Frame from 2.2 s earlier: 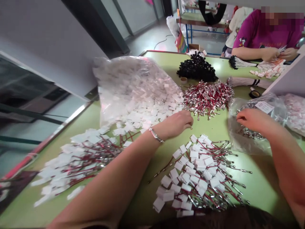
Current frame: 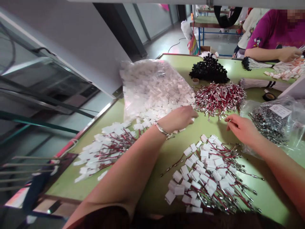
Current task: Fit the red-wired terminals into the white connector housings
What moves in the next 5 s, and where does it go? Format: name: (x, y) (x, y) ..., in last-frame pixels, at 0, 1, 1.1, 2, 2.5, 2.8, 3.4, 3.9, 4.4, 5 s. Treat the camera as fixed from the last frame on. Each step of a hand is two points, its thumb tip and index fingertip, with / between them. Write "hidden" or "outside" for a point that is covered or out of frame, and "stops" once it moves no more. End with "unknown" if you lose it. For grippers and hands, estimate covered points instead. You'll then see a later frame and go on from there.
white connector housing: (193, 119) (201, 121) (202, 117) (218, 128) (214, 133) (212, 139) hidden hidden hidden hidden
white connector housing: hidden hidden hidden hidden hidden (192, 115) (201, 112) (209, 118) stops
red wire with metal terminals: (230, 122) (224, 127) (224, 126) (226, 131) (224, 135) hidden hidden hidden hidden hidden
red wire with metal terminals: hidden hidden hidden hidden hidden hidden (218, 112) (218, 121) stops
left hand: (196, 119)/(199, 118) (205, 124)/(204, 121) (208, 117)/(205, 118) (220, 124)/(216, 126) (206, 115)/(206, 114) (191, 116)/(192, 119) (202, 113)/(203, 111) (208, 118)/(211, 115) (210, 116)/(210, 116) (210, 117)/(209, 116)
right hand: (229, 124)/(224, 124) (225, 128)/(224, 131) (224, 128)/(224, 132) (220, 130)/(226, 137) (216, 137)/(222, 146) (237, 117)/(237, 124) (219, 114)/(219, 115) (217, 123)/(216, 126) (216, 123)/(219, 130) (217, 124)/(220, 130)

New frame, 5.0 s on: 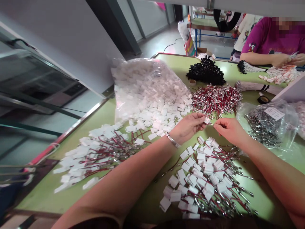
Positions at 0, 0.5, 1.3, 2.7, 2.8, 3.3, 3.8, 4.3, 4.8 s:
red wire with metal terminals: hidden hidden hidden (215, 120) (216, 122) (218, 127) (219, 130) (220, 132) (219, 141)
left hand: (207, 119)/(206, 118) (207, 119)/(205, 117) (210, 124)/(212, 122) (213, 123)/(216, 123) (216, 125)/(218, 127) (218, 128)/(218, 134) (218, 130)/(219, 136) (218, 133)/(217, 138) (221, 139)/(214, 143)
right hand: (214, 127)/(218, 133) (214, 127)/(217, 133) (214, 128)/(217, 134) (237, 125)/(235, 125) (230, 125)/(227, 126) (225, 128)/(225, 132) (224, 129)/(224, 133) (222, 134)/(226, 139) (228, 123)/(230, 131)

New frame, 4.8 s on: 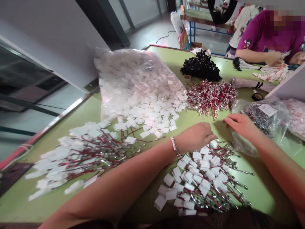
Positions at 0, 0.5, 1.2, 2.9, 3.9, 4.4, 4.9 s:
red wire with metal terminals: (214, 138) (213, 131) (212, 123) (212, 128) (213, 122) (214, 125) (216, 129)
left hand: (217, 136)/(210, 140) (215, 147)/(206, 152) (206, 126)/(210, 126) (208, 128)/(213, 129) (208, 122)/(211, 126) (210, 125)/(210, 130) (214, 129)/(213, 129)
right hand: (224, 119)/(226, 127) (212, 111)/(213, 115) (246, 119)/(247, 124) unknown

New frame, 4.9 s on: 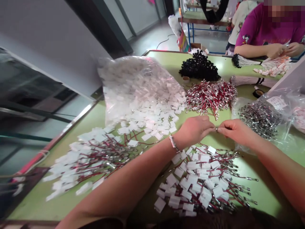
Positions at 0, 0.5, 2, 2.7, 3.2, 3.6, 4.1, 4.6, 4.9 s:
white connector housing: hidden hidden hidden (209, 136) (204, 120) (207, 123) (210, 126) (209, 127) hidden
red wire with metal terminals: (215, 129) (211, 124) (219, 126) (223, 123) (218, 127) (216, 128) (219, 130) (218, 130) hidden
left hand: (213, 129)/(212, 129) (206, 121)/(208, 124) (187, 115)/(191, 114) (212, 141)/(213, 138) (205, 119)/(207, 115) (207, 120)/(207, 117) (211, 126)/(211, 123) (204, 116)/(202, 116) (185, 110)/(187, 107)
right hand: (218, 130)/(223, 137) (216, 128)/(209, 125) (219, 128)/(215, 129) (222, 124)/(218, 125) (218, 128)/(216, 131) (215, 130)/(217, 137) (216, 131)/(219, 138) (212, 133)/(214, 140) (214, 134)/(216, 141)

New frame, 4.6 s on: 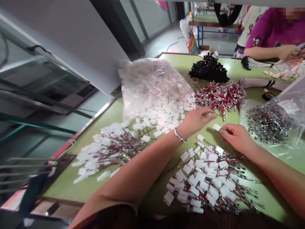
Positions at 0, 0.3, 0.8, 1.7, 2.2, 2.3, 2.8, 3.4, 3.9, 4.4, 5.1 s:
white connector housing: hidden hidden hidden hidden hidden hidden hidden hidden hidden (206, 117) (216, 125)
red wire with metal terminals: hidden hidden hidden (216, 120) (216, 114) (219, 118) (222, 122) (223, 123) (228, 125) (231, 123) (226, 128)
left hand: (213, 116)/(211, 116) (194, 110)/(196, 108) (190, 115)/(192, 115) (215, 124)/(220, 125) (216, 116)/(217, 119) (219, 120)/(221, 123) (221, 123)/(219, 130) (218, 123)/(217, 128) (208, 120)/(207, 118) (207, 117)/(207, 119) (218, 123)/(218, 124)
right hand: (219, 133)/(222, 140) (222, 135)/(223, 141) (249, 125)/(251, 128) (233, 128)/(228, 130) (233, 120)/(229, 118) (231, 120)/(228, 118) (229, 123)/(226, 122) (229, 123)/(229, 124) (229, 127)/(222, 127) (229, 124)/(225, 126) (226, 129)/(227, 137)

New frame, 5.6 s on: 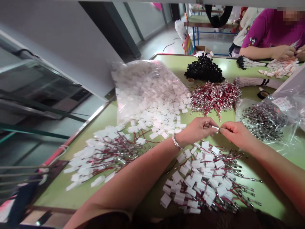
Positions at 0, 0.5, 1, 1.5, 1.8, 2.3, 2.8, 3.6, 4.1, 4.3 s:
white connector housing: hidden hidden hidden hidden hidden hidden (186, 126) (210, 122) stops
red wire with metal terminals: hidden (203, 116) (208, 119) (217, 125) (220, 134) (213, 123) (224, 125) (219, 128) (221, 128) (221, 128)
left hand: (216, 129)/(216, 129) (203, 113)/(207, 119) (210, 120)/(211, 126) (215, 127)/(215, 133) (212, 135)/(214, 136) (210, 123)/(213, 127) (183, 128)/(185, 128) (210, 118)/(210, 121) (210, 122)/(212, 120) (211, 122)/(212, 121)
right hand: (220, 130)/(223, 137) (240, 122)/(239, 126) (244, 127)/(248, 130) (221, 127)/(216, 129) (222, 135)/(222, 141) (221, 129)/(216, 124) (224, 126)/(222, 131) (220, 129)/(221, 136) (222, 129)/(221, 133) (222, 130)/(221, 134)

